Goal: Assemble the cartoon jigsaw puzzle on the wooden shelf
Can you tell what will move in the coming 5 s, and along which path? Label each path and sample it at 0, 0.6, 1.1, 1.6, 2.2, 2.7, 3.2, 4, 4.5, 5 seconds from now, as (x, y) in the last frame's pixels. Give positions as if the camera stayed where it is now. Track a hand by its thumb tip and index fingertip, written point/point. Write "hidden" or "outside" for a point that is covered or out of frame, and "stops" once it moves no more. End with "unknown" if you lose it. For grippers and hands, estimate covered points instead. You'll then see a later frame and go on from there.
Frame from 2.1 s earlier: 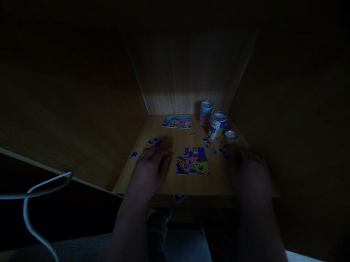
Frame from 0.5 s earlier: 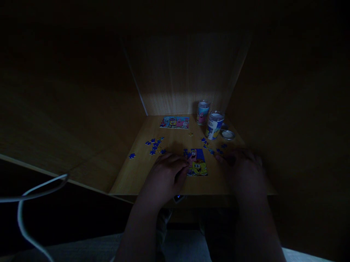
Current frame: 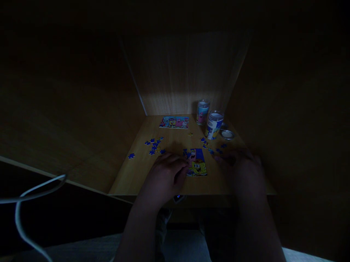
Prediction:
blue and yellow jigsaw piece: hidden (211, 155) (197, 161) (194, 165) (194, 166) (194, 168) (179, 153) (179, 155) hidden hidden
left hand: (187, 169)/(192, 169) (188, 168)/(192, 165) (193, 169)/(200, 156) (195, 170)/(194, 165) (196, 175)/(192, 171) (194, 173)/(198, 167) (178, 156)/(178, 152) (180, 154)/(182, 152) (172, 160)/(184, 153) (166, 162)/(177, 153)
right hand: (216, 156)/(225, 159) (213, 157)/(214, 158) (202, 163)/(203, 162) (198, 165)/(199, 162) (198, 165)/(197, 163) (198, 165)/(198, 160) (195, 165)/(193, 165) (196, 167)/(192, 167) (196, 167)/(192, 168) (221, 154)/(218, 152)

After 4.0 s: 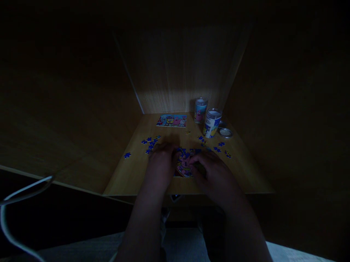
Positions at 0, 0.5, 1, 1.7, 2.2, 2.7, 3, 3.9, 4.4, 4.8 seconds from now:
left hand: (177, 153)/(179, 150) (169, 159)/(181, 152) (163, 161)/(174, 152) (185, 164)/(189, 160) (186, 166)/(189, 165) (185, 167)/(189, 167) (185, 167)/(189, 166) (178, 159)/(182, 159) (179, 160)/(182, 160) (179, 161)/(182, 162)
right hand: (193, 166)/(189, 166) (193, 166)/(190, 167) (219, 153)/(216, 151) (216, 154)/(219, 149) (217, 155)/(220, 154) (220, 154)/(220, 153) (220, 152)/(221, 148) (221, 150)/(218, 149) (221, 151)/(218, 149) (219, 152)/(218, 150)

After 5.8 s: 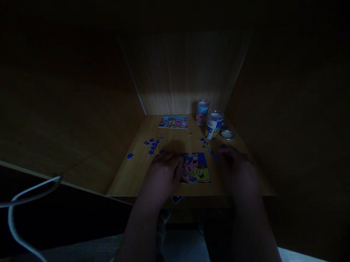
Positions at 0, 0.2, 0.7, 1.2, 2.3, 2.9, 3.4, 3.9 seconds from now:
blue jigsaw piece: (130, 156) (130, 156) (130, 156) (130, 156) (130, 156) hidden hidden (149, 168)
left hand: (181, 163)/(184, 164) (181, 162)/(184, 164) (179, 161)/(183, 162) (180, 160)/(182, 163) (168, 158)/(172, 158) (142, 163)/(150, 152) (135, 176)/(149, 162) (146, 169)/(153, 168)
right hand: (221, 155)/(219, 152) (223, 155)/(221, 151) (229, 160)/(227, 148) (225, 159)/(223, 147) (223, 156)/(222, 149) stops

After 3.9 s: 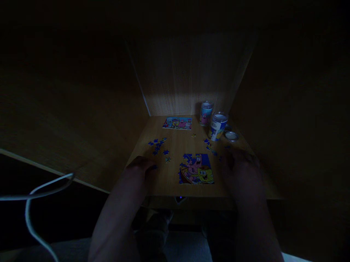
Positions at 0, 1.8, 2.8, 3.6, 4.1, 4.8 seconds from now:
blue jigsaw piece: (154, 167) (142, 160) hidden hidden hidden hidden
right hand: (225, 157)/(227, 151) (225, 157)/(226, 151) (244, 160)/(245, 146) (243, 163)/(237, 160) (227, 160)/(222, 162) (227, 161)/(222, 161)

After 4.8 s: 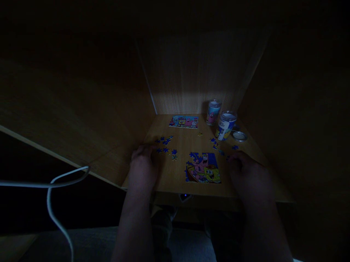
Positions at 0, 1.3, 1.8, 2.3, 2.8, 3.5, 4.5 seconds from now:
left hand: (148, 161)/(157, 148) (170, 160)/(179, 156) (163, 153)/(163, 145) (167, 152)/(167, 145) (168, 152)/(166, 143) (170, 152)/(173, 149) (173, 151)/(174, 149)
right hand: (234, 161)/(229, 161) (234, 161)/(229, 162) (233, 161)/(229, 162) (233, 160)/(229, 162) (234, 161)/(229, 161) (232, 162)/(228, 162) (254, 161)/(247, 157)

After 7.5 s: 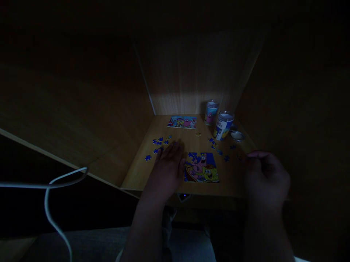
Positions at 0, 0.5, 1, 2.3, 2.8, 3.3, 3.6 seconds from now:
left hand: (183, 160)/(185, 145) (147, 174)/(156, 160) (179, 171)/(177, 156) (167, 159)/(164, 148) (164, 161)/(170, 155) (176, 164)/(179, 162) (171, 154)/(164, 145)

